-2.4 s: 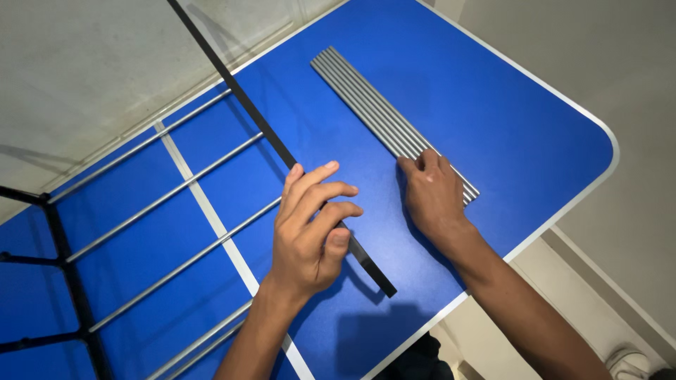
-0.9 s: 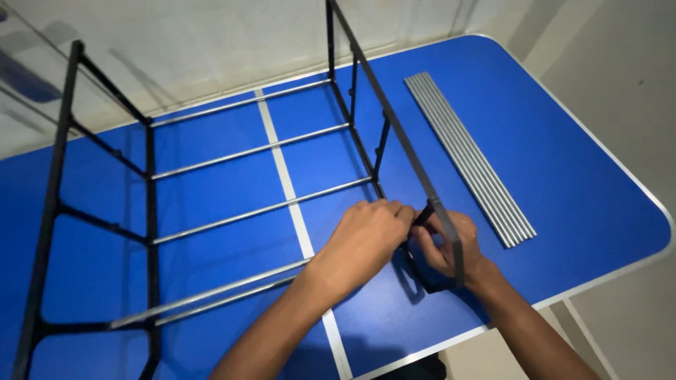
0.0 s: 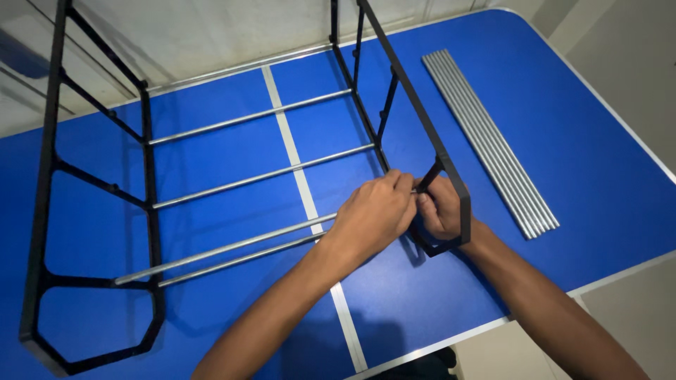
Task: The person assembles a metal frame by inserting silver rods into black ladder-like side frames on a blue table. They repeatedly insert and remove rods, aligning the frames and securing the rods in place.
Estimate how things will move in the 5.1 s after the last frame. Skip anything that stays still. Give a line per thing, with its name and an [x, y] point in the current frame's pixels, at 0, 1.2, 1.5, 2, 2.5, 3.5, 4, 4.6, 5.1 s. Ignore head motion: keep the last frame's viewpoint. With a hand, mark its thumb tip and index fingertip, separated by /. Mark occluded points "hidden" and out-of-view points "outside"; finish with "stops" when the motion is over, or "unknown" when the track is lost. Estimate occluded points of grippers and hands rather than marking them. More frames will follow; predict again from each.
silver metal rod: [269, 235] [272, 236] [275, 235] [276, 237] [279, 238] [242, 243] [220, 252] [224, 249] [224, 261]
left hand: [412, 199]/[403, 191] [422, 202]/[415, 185] [420, 204]/[414, 188] [409, 203]/[410, 187] [400, 204]/[410, 181] [355, 270]/[350, 226] outside [105, 286]/[91, 274] [102, 287]/[95, 273]
right hand: [420, 192]/[414, 185] [425, 189]/[418, 192] [426, 191]/[419, 191] [426, 195]/[418, 182] [434, 194]/[424, 183] [458, 257]/[453, 234] [201, 290]/[187, 272] [119, 286]/[115, 278] [112, 293]/[123, 282]

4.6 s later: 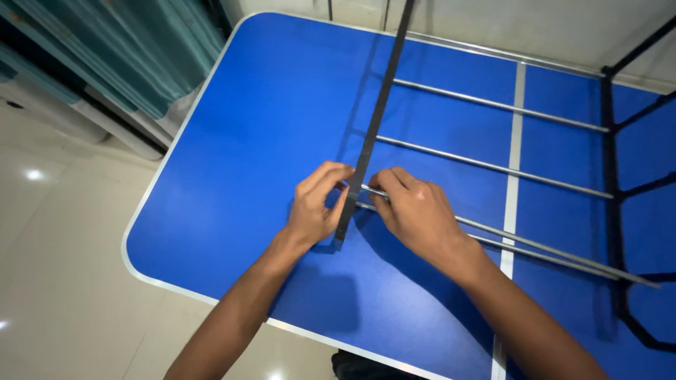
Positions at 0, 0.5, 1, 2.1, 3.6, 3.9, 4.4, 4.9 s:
silver metal rod: [502, 233] [505, 246] [508, 251] [488, 245] outside outside outside outside
left hand: [351, 185]/[351, 169] [350, 185]/[353, 170] [350, 187]/[353, 171] [360, 228]/[379, 212] outside outside outside outside
right hand: [371, 195]/[375, 187] [367, 198]/[375, 194] [371, 196]/[384, 199] [391, 222]/[375, 189] outside outside outside outside

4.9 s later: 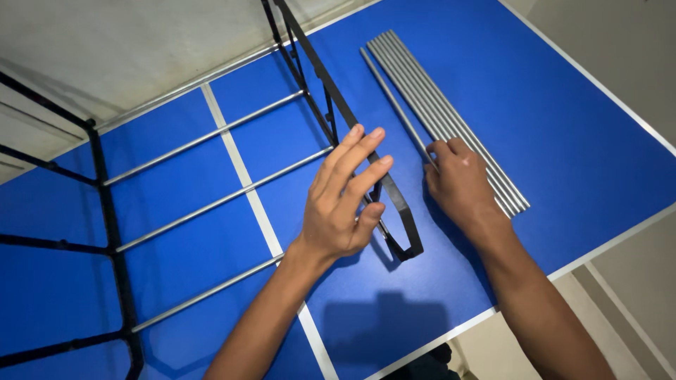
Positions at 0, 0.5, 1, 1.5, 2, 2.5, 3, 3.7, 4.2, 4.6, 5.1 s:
black metal rack frame: [211, 179] [211, 179] [211, 179] [211, 179] [211, 179] [211, 179] [211, 179] [211, 179] [211, 179] [208, 180] [218, 203]
silver metal rod: [413, 133] [416, 131] [416, 129] [416, 127] [417, 128] [417, 128] [417, 128] [430, 130] hidden hidden hidden
left hand: [385, 203]/[390, 161] [388, 207]/[389, 162] [389, 209]/[389, 163] [390, 209]/[390, 162] [388, 211]/[389, 163] [387, 213]/[387, 165] [388, 214]/[387, 165] [367, 217]/[351, 168] [221, 210]/[209, 190] [207, 213]/[199, 206] [199, 209]/[186, 190]
right hand: [428, 165]/[431, 149] [435, 162]/[438, 150] [435, 162]/[440, 150] [435, 162]/[439, 148] [438, 161]/[437, 147] [439, 160]/[436, 146] [437, 161]/[438, 147] [420, 158]/[423, 148] [266, 235]/[253, 211] [242, 205]/[240, 198] [202, 193]/[196, 175]

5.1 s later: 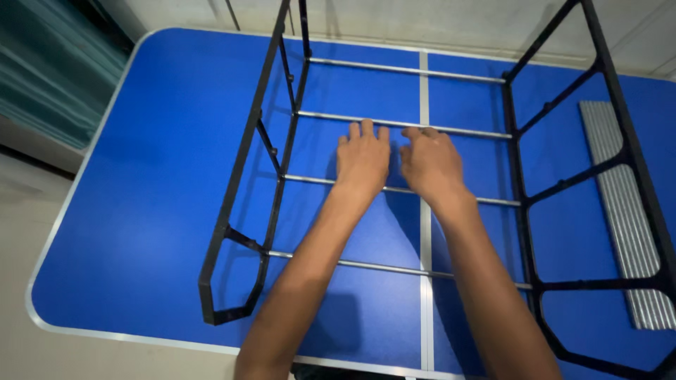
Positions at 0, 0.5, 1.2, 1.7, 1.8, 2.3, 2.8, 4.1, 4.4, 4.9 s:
black metal rack frame: [407, 164] [412, 173] [407, 206] [409, 242] stops
silver metal rod: [407, 71] [407, 71] [407, 71] [407, 71] [407, 71] [417, 138] [423, 136] [419, 135] stops
left hand: [378, 158]/[377, 137] [387, 169]/[378, 153] [327, 279]/[331, 229] [245, 138]/[250, 125] [269, 145]/[268, 129] [283, 140]/[282, 123] [293, 139]/[286, 121] [295, 133]/[289, 113] [295, 141]/[291, 116] [291, 141]/[290, 124]
right hand: [404, 149]/[405, 132] [395, 147]/[386, 121] [368, 174]/[349, 145] [367, 196]/[350, 189] [349, 193]/[341, 183] [309, 141]/[306, 129] [305, 133]/[304, 120] [294, 129]/[299, 115] [295, 130]/[300, 115] [302, 131]/[301, 122]

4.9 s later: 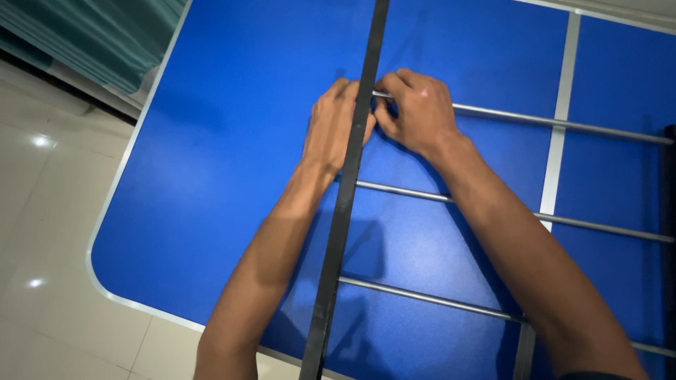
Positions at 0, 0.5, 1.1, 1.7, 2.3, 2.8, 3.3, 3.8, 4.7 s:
silver metal rod: [522, 118] [519, 116] [521, 106] [526, 115] [563, 129] [563, 129] [519, 108] [520, 114] [531, 99]
left hand: [366, 113]/[368, 91] [369, 116]/[368, 75] [364, 115]/[367, 64] [368, 110]/[369, 64] [454, 69]/outside outside outside [664, 152]/[667, 141] [671, 157]/outside
right hand: [380, 102]/[381, 90] [389, 96]/[394, 89] [391, 75]/[386, 64] [387, 100]/[383, 77] [473, 92]/outside outside outside [671, 181]/outside [675, 182]/outside

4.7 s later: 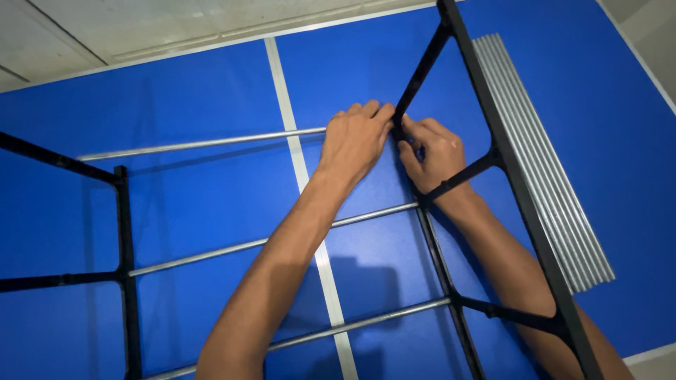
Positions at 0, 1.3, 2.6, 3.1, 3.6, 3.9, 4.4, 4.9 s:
silver metal rod: [239, 140] hidden [538, 191] [554, 190] [531, 183] [538, 186] [536, 189] [533, 187]
bunch of silver rods: [542, 160] [542, 160] [542, 160] [542, 160] [502, 155] [504, 159] stops
silver metal rod: hidden hidden outside outside [635, 175] [615, 182] stops
left hand: [391, 125]/[390, 112] outside [473, 198]/[463, 177] [466, 217]/[465, 166] [468, 217]/[464, 166] [468, 220]/[466, 165] stops
right hand: [403, 145]/[403, 114] outside [519, 265]/[521, 249] [524, 212]/[570, 171] [489, 194]/[526, 163] [487, 205]/[508, 170] [486, 212]/[482, 177] [484, 210]/[484, 172]

